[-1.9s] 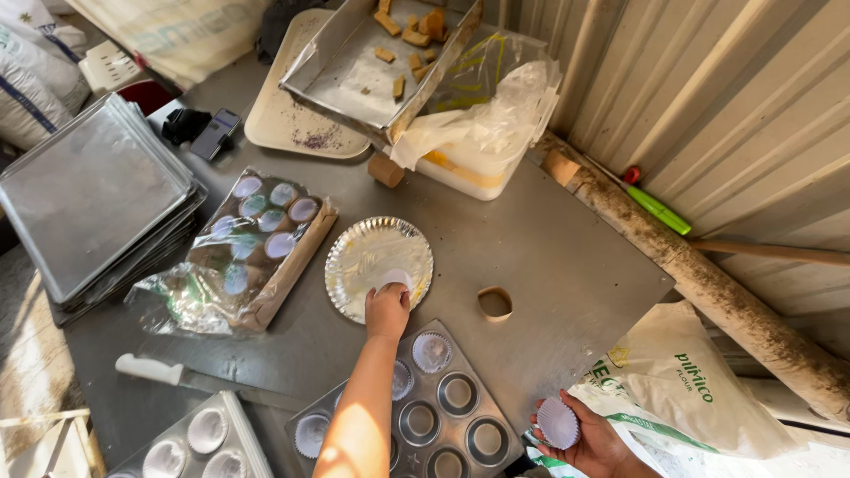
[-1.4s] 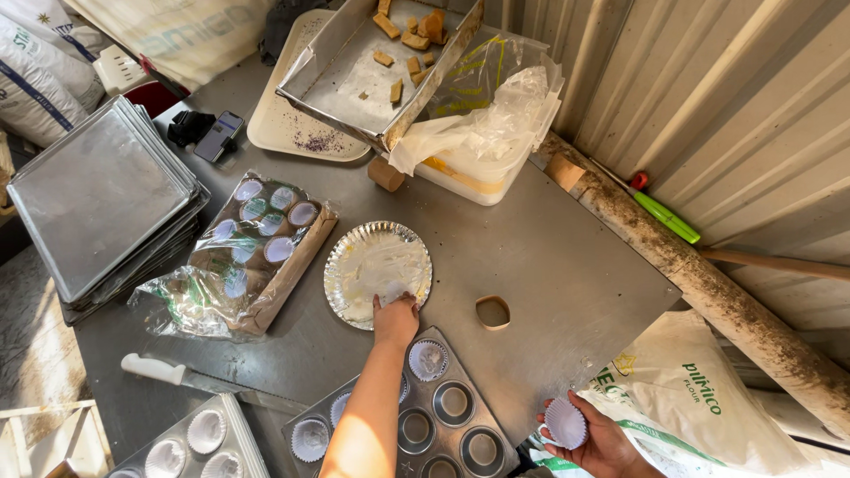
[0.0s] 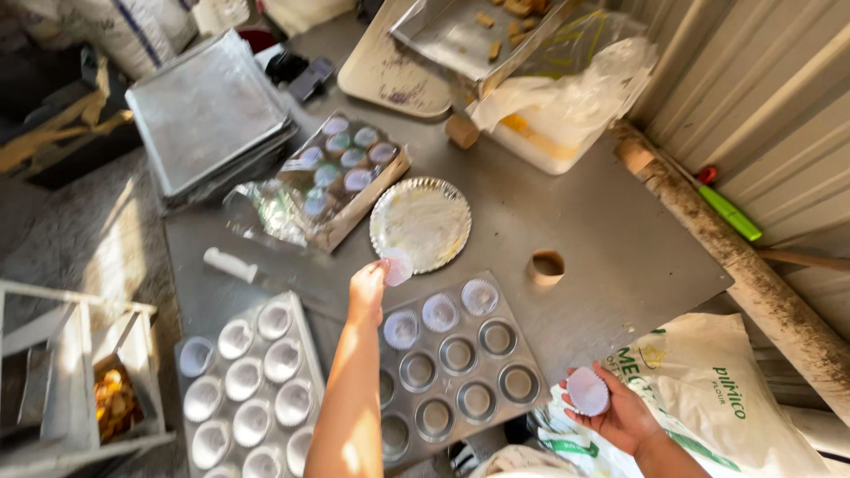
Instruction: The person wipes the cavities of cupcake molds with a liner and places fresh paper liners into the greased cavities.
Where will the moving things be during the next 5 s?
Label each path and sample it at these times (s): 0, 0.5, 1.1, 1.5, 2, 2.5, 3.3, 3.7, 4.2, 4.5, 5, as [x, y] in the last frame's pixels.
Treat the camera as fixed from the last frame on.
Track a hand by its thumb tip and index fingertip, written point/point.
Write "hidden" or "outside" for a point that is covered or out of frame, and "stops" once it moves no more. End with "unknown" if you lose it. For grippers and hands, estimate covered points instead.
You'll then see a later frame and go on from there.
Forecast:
stack of white paper liners: [587, 392] [565, 391] [574, 403] [566, 404] [526, 395] [527, 370] [562, 357] [558, 348] [573, 359] [563, 368] [566, 395]
white paper liner: [396, 270] [387, 385] [390, 387] [388, 382] [379, 391] stops
white paper liner: hidden hidden hidden hidden hidden [494, 338] [437, 238] [435, 238] [419, 259] [417, 357] [426, 368]
left hand: [386, 263]/[391, 261] [398, 402]/[400, 387] [415, 401]/[404, 389] [417, 396]/[401, 384] [532, 433]/[534, 418] [503, 366]/[498, 361] [448, 253]/[446, 250] [445, 248]/[444, 251] [406, 260]/[415, 260] [422, 372]/[424, 368] [450, 389]/[434, 376]
right hand: [597, 365]/[570, 373] [571, 362]/[548, 376] [580, 375]/[558, 386] [573, 373]/[549, 387] [530, 363]/[506, 382] [533, 340]/[513, 355] [571, 332]/[548, 343] [568, 323]/[544, 333] [582, 332]/[557, 342] [568, 340]/[545, 352] [571, 364]/[549, 379]

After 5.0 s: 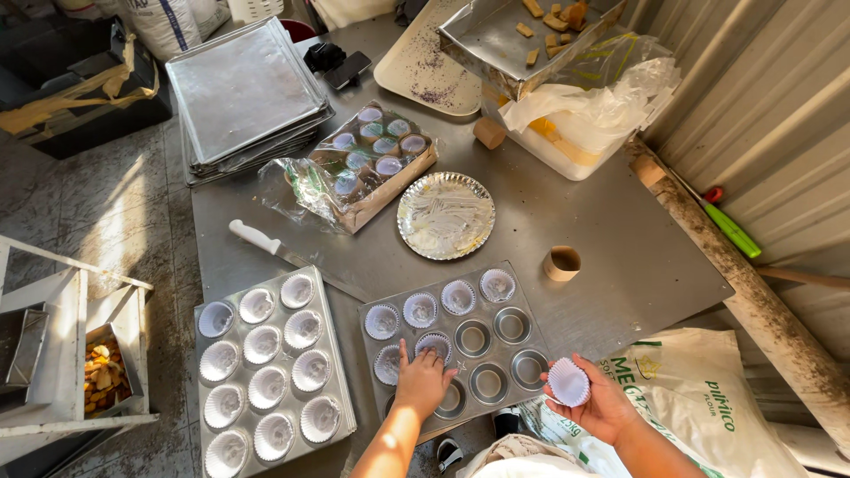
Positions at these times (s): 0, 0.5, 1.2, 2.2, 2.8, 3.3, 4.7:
stack of white paper liners: [568, 382] [540, 378] [545, 371] [585, 363] [591, 363] [600, 363] [579, 350]
greased round foil plate: [445, 215] [445, 215] [445, 215] [445, 215] [445, 215] [426, 210] [427, 210]
white paper liner: hidden hidden [513, 311] [443, 232] [442, 235] [424, 226] [464, 326]
left hand: [453, 371]/[438, 358] [534, 408]/[544, 394] [506, 338]/[507, 331] [456, 256]/[450, 233] [456, 254]/[451, 256] [419, 226]/[415, 230] [373, 332]/[403, 322]
right hand: [576, 354]/[553, 367] [548, 350]/[523, 363] [555, 344]/[531, 356] [599, 338]/[571, 349] [603, 339]/[577, 349] [611, 338]/[584, 347] [585, 324]/[564, 336]

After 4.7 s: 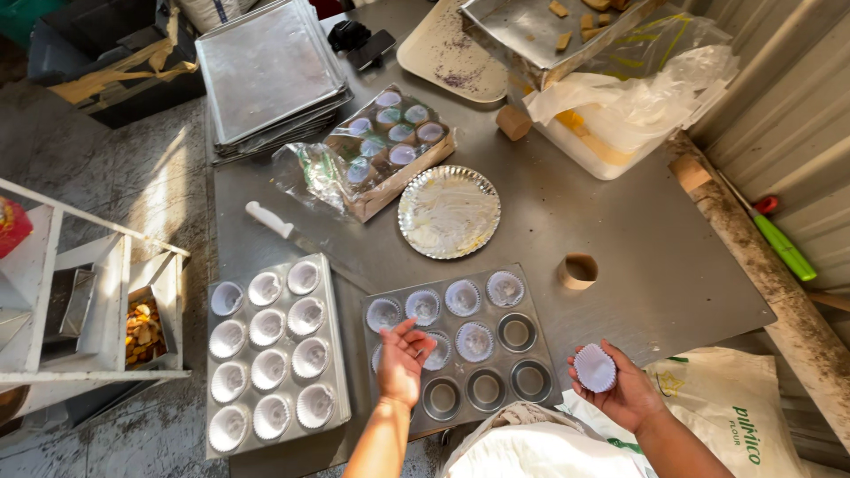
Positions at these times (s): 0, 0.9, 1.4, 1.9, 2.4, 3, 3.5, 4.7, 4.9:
stack of white paper liners: [595, 368] [549, 397] [539, 398] [528, 389] [521, 382] [565, 369] [579, 361] [592, 381] [585, 386]
white paper liner: hidden hidden hidden hidden hidden [446, 221] [458, 228] [449, 309] [427, 364]
left hand: [382, 327]/[414, 320] [446, 437]/[427, 435] [407, 392]/[415, 401] [475, 421]/[473, 398] [512, 407]/[516, 404] [458, 235]/[457, 233] [466, 247]/[468, 245] [451, 325]/[451, 326] [433, 391]/[436, 382]
right hand: [604, 342]/[581, 351] [553, 368]/[534, 380] [543, 369]/[524, 381] [537, 357]/[513, 372] [532, 353]/[508, 366] [578, 343]/[551, 352] [593, 336]/[565, 345] [608, 356]/[579, 362] [598, 357]/[569, 365]

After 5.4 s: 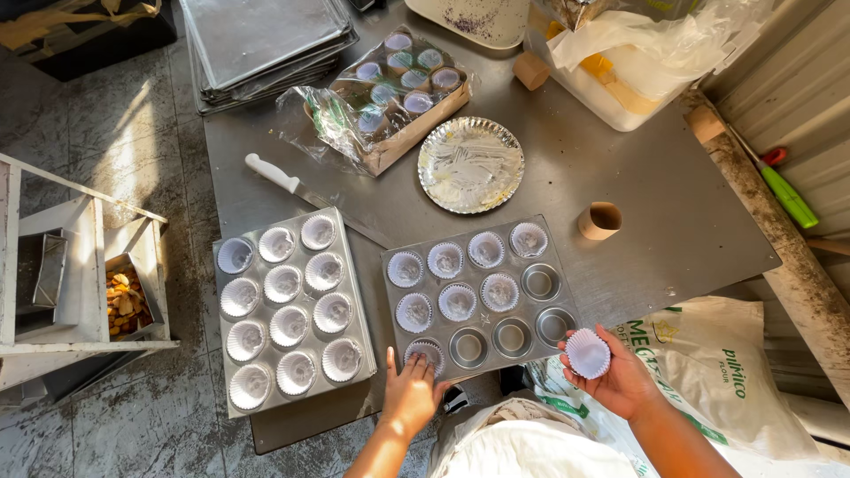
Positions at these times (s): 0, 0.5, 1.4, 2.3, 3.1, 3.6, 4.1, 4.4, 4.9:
stack of white paper liners: [587, 353] [570, 359] [577, 323] [586, 322] [616, 343] [620, 361] [600, 358] [587, 346] [599, 342]
white paper liner: hidden hidden [452, 187] [432, 197] [527, 282] [532, 286] [544, 282] stops
left hand: [443, 382]/[429, 365] [522, 385]/[527, 365] [462, 208]/[461, 204] [436, 211]/[434, 212] [523, 304]/[529, 294] [550, 326]/[534, 292] [582, 386]/[602, 368] [575, 373]/[585, 371] [520, 239]/[518, 234]
right hand: [599, 326]/[571, 334] [585, 330]/[553, 340] [591, 298]/[561, 307] [601, 297]/[570, 305] [636, 320]/[601, 323] [640, 337]/[606, 339] [615, 333]/[582, 337] [600, 322]/[569, 328] [618, 317]/[587, 323]

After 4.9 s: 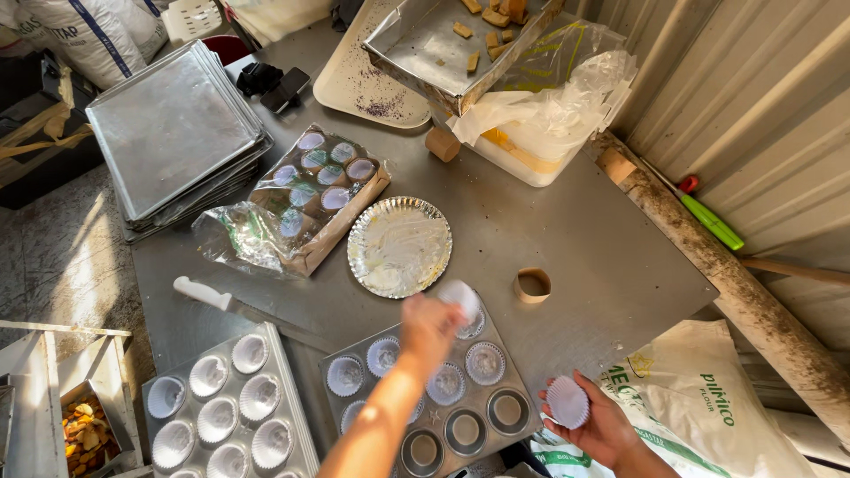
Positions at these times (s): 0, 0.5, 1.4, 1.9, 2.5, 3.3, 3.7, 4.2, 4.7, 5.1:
stack of white paper liners: [567, 402] [576, 400] [584, 412] [583, 412] [565, 410] [573, 429] [559, 424] [521, 416] [531, 391] [558, 373]
white paper liner: [458, 300] [412, 262] [391, 253] [395, 304] [444, 431] [442, 430] [440, 431] [429, 437] stops
white paper liner: hidden hidden hidden hidden hidden hidden hidden hidden [481, 352] [412, 259]
left hand: [461, 319]/[457, 315] [429, 280]/[426, 269] [380, 254]/[382, 254] [382, 299]/[387, 299] [449, 457]/[453, 437] [472, 462]/[453, 431] [469, 463]/[450, 434] [518, 455]/[526, 445] [484, 374]/[481, 372] [425, 269]/[421, 269]
right hand: [578, 373]/[551, 383] [586, 373]/[563, 383] [594, 385]/[568, 394] [592, 384]/[566, 392] [573, 379]/[551, 391] [585, 398]/[558, 408] [568, 394]/[542, 404] [529, 381]/[504, 394] [538, 361]/[516, 373] [566, 345]/[543, 359]

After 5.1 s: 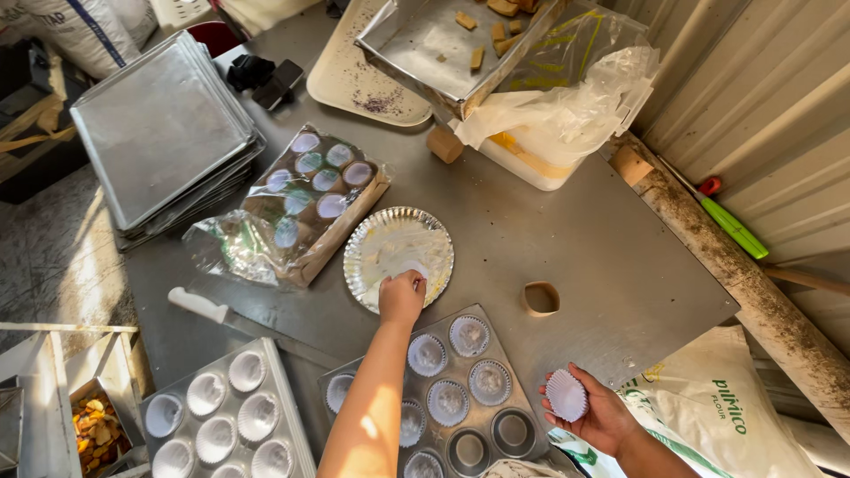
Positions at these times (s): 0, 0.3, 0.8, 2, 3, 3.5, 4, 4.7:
stack of white paper liners: [566, 394] [564, 388] [584, 403] outside outside outside [589, 444] [599, 463]
white paper liner: [410, 274] [417, 270] [415, 275] [478, 427] [483, 438] stops
white paper liner: hidden hidden hidden hidden hidden hidden [403, 282] [422, 268]
left hand: [424, 282]/[420, 281] [435, 287]/[427, 276] [428, 283]/[424, 281] [477, 444]/[482, 430] outside outside [417, 295]/[414, 292] [441, 283]/[438, 275]
right hand: [574, 365]/[549, 378] [573, 357]/[549, 371] [599, 375]/[571, 382] outside outside [608, 447]/[579, 460] [607, 417]/[578, 423] [619, 438]/[586, 438]

